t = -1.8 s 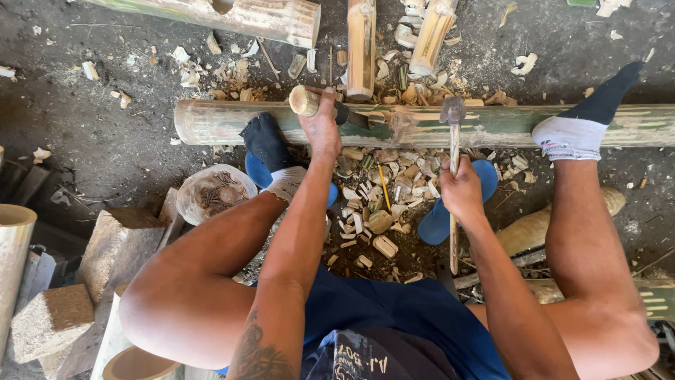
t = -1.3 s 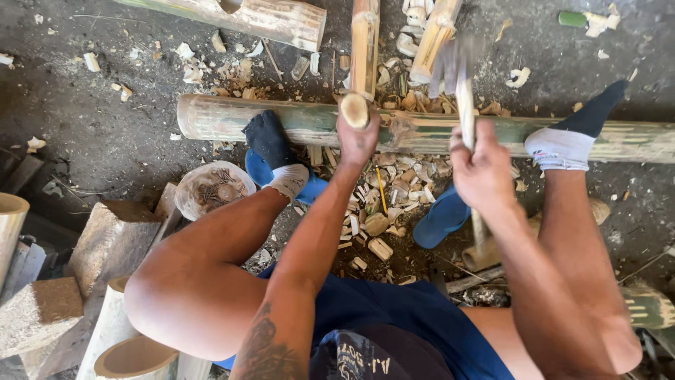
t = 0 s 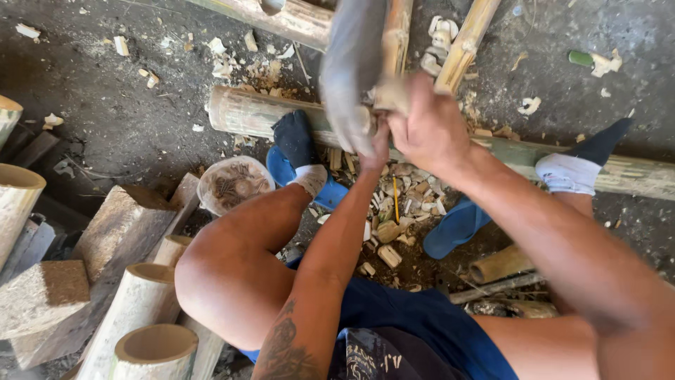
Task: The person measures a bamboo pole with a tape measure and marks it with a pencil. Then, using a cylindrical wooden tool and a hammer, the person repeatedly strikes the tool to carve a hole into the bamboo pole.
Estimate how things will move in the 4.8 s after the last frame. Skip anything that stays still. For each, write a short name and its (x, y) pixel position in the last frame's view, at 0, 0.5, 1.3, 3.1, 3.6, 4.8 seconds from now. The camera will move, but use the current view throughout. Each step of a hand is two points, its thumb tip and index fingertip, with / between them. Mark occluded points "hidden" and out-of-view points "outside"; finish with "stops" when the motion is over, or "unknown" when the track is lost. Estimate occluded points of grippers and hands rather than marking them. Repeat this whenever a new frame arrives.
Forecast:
wooden-handled chisel: (368, 121) (367, 99) (466, 102) (477, 138) (436, 108) (488, 103)
claw hammer with wooden handle: (386, 93) (464, 170) (525, 188) (649, 184) (501, 181) (599, 143)
left hand: (384, 119)/(374, 111) (384, 98)/(380, 92) (479, 114)/(474, 67) (468, 156)/(478, 133) (444, 121)/(445, 92) (487, 124)/(499, 93)
right hand: (413, 104)/(414, 87) (461, 182)/(461, 180) (508, 198)/(513, 193) (595, 183)/(604, 180) (491, 192)/(494, 189) (581, 157)/(593, 142)

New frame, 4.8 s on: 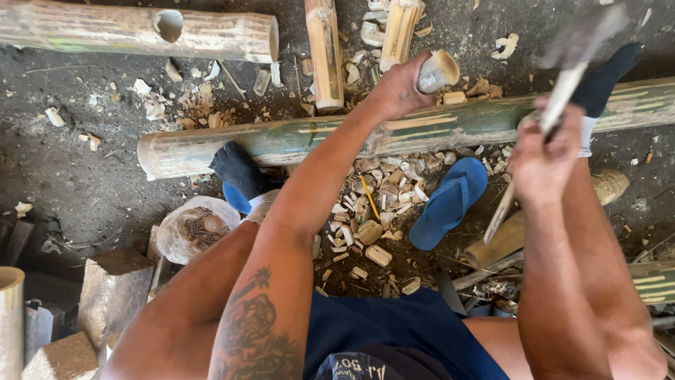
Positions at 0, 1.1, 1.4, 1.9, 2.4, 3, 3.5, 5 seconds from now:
wooden-handled chisel: (427, 80) (423, 94) (411, 101) (356, 58) (382, 63) (431, 95) (427, 99) (338, 55)
claw hammer with wooden handle: (554, 108) (585, 97) (492, 107) (474, 140) (496, 146) (499, 122) (539, 113) (459, 140)
left hand: (432, 104)/(437, 65) (425, 113)/(425, 84) (411, 117)/(412, 88) (385, 58)/(364, 37) (405, 69)/(397, 41) (431, 115)/(437, 76) (429, 118)/(435, 87) (349, 48)/(341, 33)
right hand: (538, 128)/(546, 109) (477, 128)/(485, 118) (471, 129)/(475, 120) (463, 160)/(464, 151) (482, 161)/(485, 155) (511, 136)/(513, 126) (518, 132)/(521, 126) (452, 155)/(453, 148)

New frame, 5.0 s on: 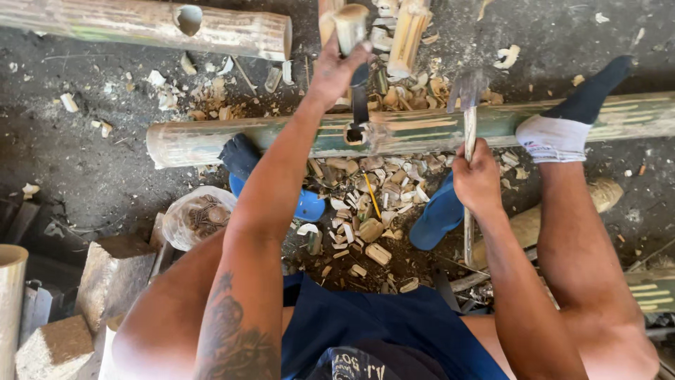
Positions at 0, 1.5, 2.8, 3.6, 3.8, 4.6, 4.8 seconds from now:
wooden-handled chisel: (355, 55) (372, 75) (361, 68) (363, 104) (381, 117) (353, 82) (352, 89)
claw hammer with wooden handle: (469, 142) (450, 40) (485, 66) (393, 111) (403, 119) (399, 115) (432, 70)
left hand: (367, 48)/(360, 34) (381, 81)/(381, 69) (372, 73)/(370, 49) (378, 102)/(374, 80) (385, 119)/(382, 97) (372, 89)/(370, 69) (369, 96)/(360, 73)
right hand: (462, 157)/(463, 151) (450, 59)/(451, 44) (471, 76)/(473, 56) (401, 119)/(408, 100) (405, 131)/(407, 119) (412, 134)/(418, 110) (437, 109)/(442, 88)

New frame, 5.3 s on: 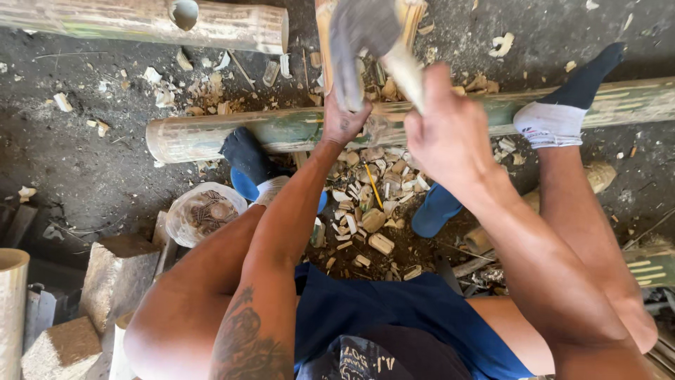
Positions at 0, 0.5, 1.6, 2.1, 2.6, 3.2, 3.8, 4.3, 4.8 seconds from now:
wooden-handled chisel: (350, 97) (375, 105) (351, 115) (349, 119) (365, 89) (370, 54) (413, 65) (404, 68) (387, 91)
claw hammer with wooden handle: (408, 79) (406, 121) (401, 77) (395, 88) (431, 136) (468, 113) (468, 72) (439, 79) (424, 94)
left hand: (371, 100)/(359, 82) (407, 105)/(405, 87) (370, 107)/(360, 96) (371, 116)/(354, 106) (374, 101)/(357, 71) (397, 42)/(371, 19) (424, 77)/(419, 46) (418, 78)/(414, 50) (404, 102)/(401, 78)
right hand: (425, 116)/(428, 96) (412, 142)/(417, 125) (422, 117)/(425, 99) (412, 125)/(414, 105) (433, 152)/(436, 144) (462, 131)/(461, 125) (467, 95)/(476, 79) (449, 98)/(455, 87) (450, 107)/(463, 88)

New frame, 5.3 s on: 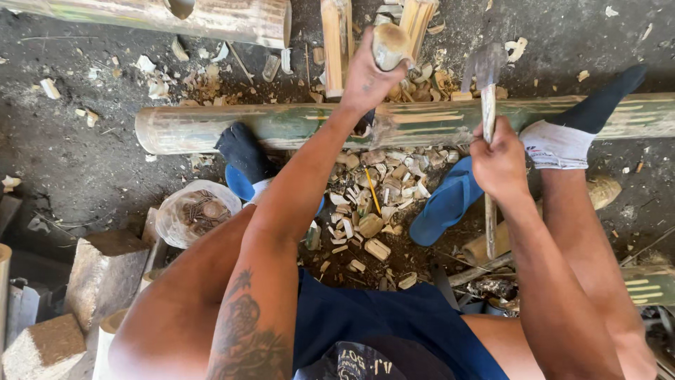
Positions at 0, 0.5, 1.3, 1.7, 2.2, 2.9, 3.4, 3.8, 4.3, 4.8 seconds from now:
wooden-handled chisel: (384, 61) (427, 88) (412, 89) (382, 83) (372, 59) (405, 82) (404, 89) (401, 85) (338, 94) (365, 61)
claw hammer with wooden handle: (488, 125) (545, 106) (537, 80) (439, 120) (470, 128) (484, 93) (554, 79) (485, 88) (448, 135) (470, 134)
left hand: (402, 68)/(388, 36) (434, 102)/(434, 69) (420, 106)/(416, 75) (395, 92)/(378, 62) (392, 58)/(377, 37) (421, 96)/(409, 66) (415, 102)/(407, 74) (415, 101)/(407, 69) (364, 107)/(342, 82) (381, 63)/(372, 39)
right hand: (479, 139)/(481, 133) (507, 122)/(536, 103) (520, 113)/(526, 100) (440, 147)/(448, 133) (463, 142)/(465, 136) (480, 119)/(487, 104) (491, 126)/(502, 109) (488, 129)/(497, 108) (444, 155)/(452, 142) (466, 151)/(466, 142)

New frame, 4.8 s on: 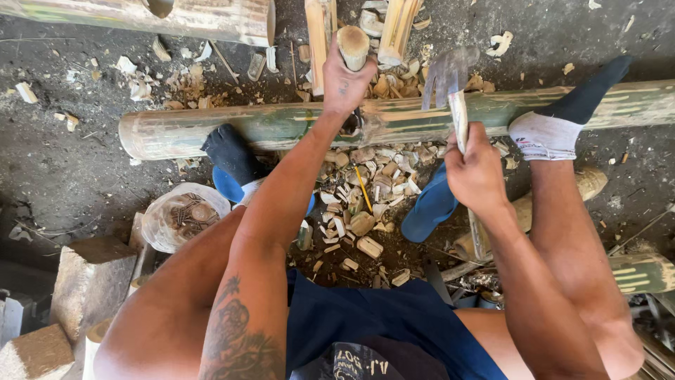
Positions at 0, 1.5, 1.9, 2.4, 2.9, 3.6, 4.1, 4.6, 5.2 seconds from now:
wooden-handled chisel: (353, 57) (376, 99) (377, 85) (372, 105) (348, 76) (363, 83) (362, 81) (379, 94) (367, 114)
claw hammer with wooden handle: (461, 129) (409, 110) (467, 101) (402, 118) (440, 130) (504, 82) (480, 80) (433, 85) (401, 124)
left hand: (370, 59)/(360, 35) (399, 105)/(385, 78) (394, 107)/(380, 78) (390, 112)/(383, 84) (366, 78)/(348, 52) (381, 83)/(370, 63) (387, 73)/(371, 58) (392, 94)/(371, 70) (376, 101)/(362, 76)
right hand: (457, 147)/(457, 137) (431, 123)/(436, 114) (446, 114)/(459, 92) (420, 140)/(425, 122) (439, 150)/(444, 138) (485, 105)/(509, 87) (473, 108)/(493, 87) (444, 115)/(450, 95) (421, 141)/(427, 122)

